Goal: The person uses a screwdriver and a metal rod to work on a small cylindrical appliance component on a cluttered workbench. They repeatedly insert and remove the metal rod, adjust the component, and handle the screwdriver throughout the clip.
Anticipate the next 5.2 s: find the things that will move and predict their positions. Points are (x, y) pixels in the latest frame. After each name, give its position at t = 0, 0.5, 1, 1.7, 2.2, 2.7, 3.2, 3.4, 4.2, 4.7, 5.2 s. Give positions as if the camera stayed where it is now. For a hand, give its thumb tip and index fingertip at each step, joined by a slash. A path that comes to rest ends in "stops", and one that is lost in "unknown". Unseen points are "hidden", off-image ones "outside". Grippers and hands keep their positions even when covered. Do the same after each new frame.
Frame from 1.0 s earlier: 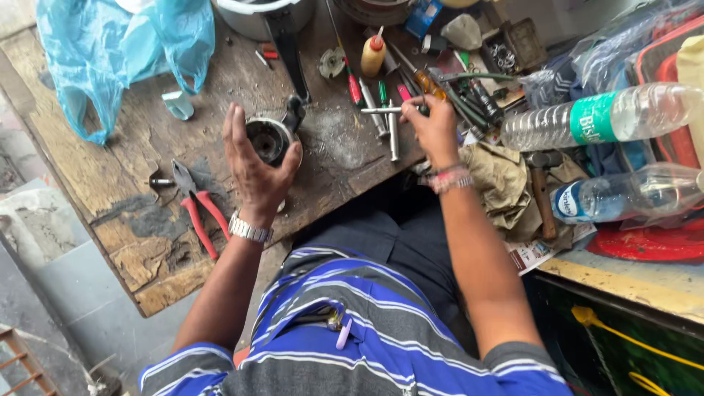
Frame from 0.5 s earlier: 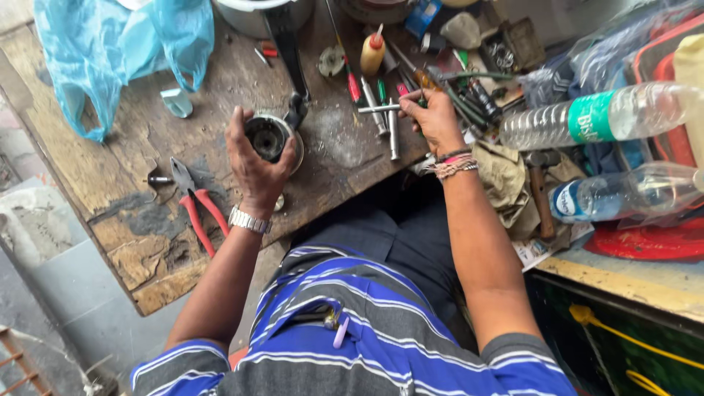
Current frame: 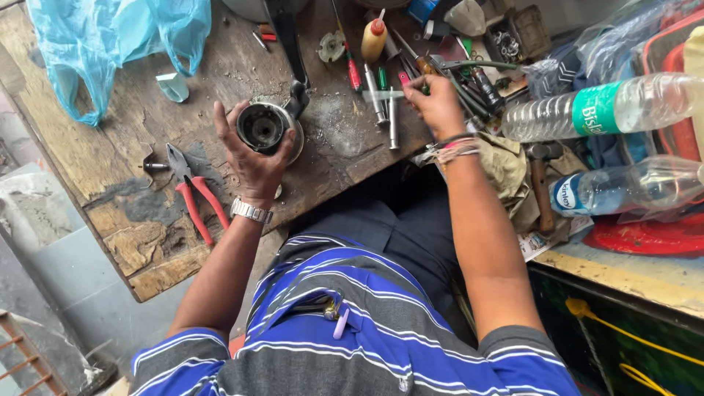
small steel mixer jar with black handle: (266, 129) (286, 133) (289, 131) (289, 130) (291, 130) (291, 129) (292, 128) (293, 129) (267, 116) stops
hollow steel rod (tube spanner): (391, 95) (394, 99) (394, 88) (399, 86) (394, 91) (388, 84) (405, 95) (416, 96) (394, 114) (364, 126) (362, 122)
green-handled screwdriver: (425, 89) (425, 95) (431, 83) (425, 84) (422, 86) (417, 110) (424, 118) (423, 121) (414, 122) (415, 126) (406, 103)
left hand: (292, 133)/(214, 102) (310, 140)/(241, 107) (311, 139)/(247, 106) (311, 137)/(248, 103) (314, 138)/(250, 103) (315, 136)/(253, 102) (316, 136)/(255, 102) (316, 137)/(256, 101) (321, 133)/(313, 104) (361, 132)/(365, 115) (357, 126)/(365, 106)
right hand: (406, 89)/(406, 88) (405, 98)/(408, 95) (407, 82)/(413, 89) (403, 80)/(409, 89) (400, 82)/(406, 89) (398, 82)/(401, 88) (420, 90)/(414, 93) (429, 90)/(418, 93) (395, 118)/(402, 113) (396, 128)/(421, 98) (400, 119)/(398, 103)

